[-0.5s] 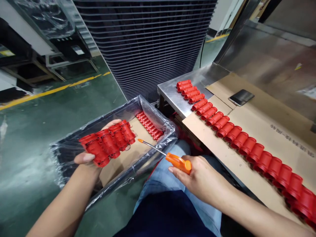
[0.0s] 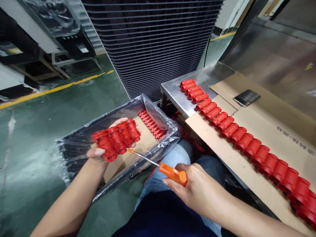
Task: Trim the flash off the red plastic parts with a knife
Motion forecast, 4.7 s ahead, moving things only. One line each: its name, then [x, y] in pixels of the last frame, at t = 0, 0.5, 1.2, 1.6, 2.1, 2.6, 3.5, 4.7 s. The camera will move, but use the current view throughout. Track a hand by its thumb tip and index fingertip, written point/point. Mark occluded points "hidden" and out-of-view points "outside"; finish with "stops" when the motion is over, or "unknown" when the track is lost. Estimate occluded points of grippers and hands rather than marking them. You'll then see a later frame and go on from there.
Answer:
orange air blow gun: [172, 173] [168, 191] [188, 177] [184, 178] [186, 177] [187, 176] [189, 177] [188, 173]
bunch of four red plastic parts: [116, 139] [118, 138] [123, 142] [128, 146] [132, 145] [134, 132] [139, 121] [139, 121]
right hand: [165, 180]/[176, 186] [161, 193]/[174, 199] [179, 178]/[182, 186] [175, 178]/[177, 182] unknown

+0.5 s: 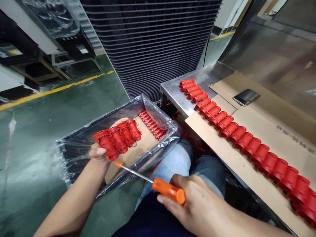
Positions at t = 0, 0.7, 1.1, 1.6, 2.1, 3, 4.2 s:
orange air blow gun: [168, 190] [188, 177] [184, 177] [186, 177] [187, 176] [189, 177] [188, 173]
bunch of four red plastic parts: [118, 138] [123, 142] [126, 145] [129, 144] [134, 132] [139, 121] [139, 122]
right hand: [161, 193]/[174, 198] [179, 178]/[182, 186] [175, 178]/[177, 182] unknown

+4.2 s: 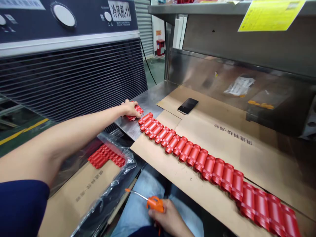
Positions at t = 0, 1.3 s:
orange air blow gun: [156, 204] [88, 197]
bunch of four red plastic parts: [135, 113] [1, 225]
left hand: [141, 116]/[138, 106] outside/[9, 191]
right hand: [146, 213]/[151, 215] [74, 210]/[94, 213]

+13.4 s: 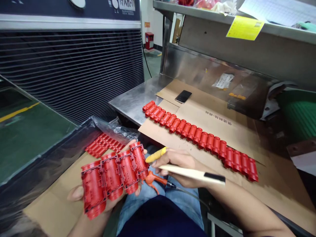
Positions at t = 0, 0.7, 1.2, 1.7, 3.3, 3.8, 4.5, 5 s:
cream and black utility knife: [193, 174] [191, 161] [172, 152] [187, 154] hidden hidden [206, 115] [206, 112]
bunch of four red plastic parts: hidden hidden hidden hidden [104, 160] [105, 158] [111, 154] [111, 154]
right hand: [161, 175]/[154, 169] [159, 164]/[161, 169] [153, 166]/[154, 168] [159, 164]/[165, 169] unknown

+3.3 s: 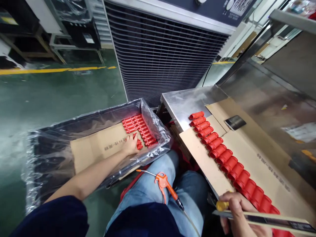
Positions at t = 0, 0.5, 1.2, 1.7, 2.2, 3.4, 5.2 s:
orange air blow gun: [162, 180] [162, 180] [162, 180] [162, 180] [162, 180] [164, 179] [170, 171]
bunch of four red plastic parts: [202, 126] [202, 126] [202, 126] [196, 121] [200, 125] hidden [96, 145]
left hand: [143, 140]/[141, 135] [140, 144]/[136, 135] [188, 123]/[190, 111] [203, 116]/[200, 112] [210, 133]/[204, 117] unknown

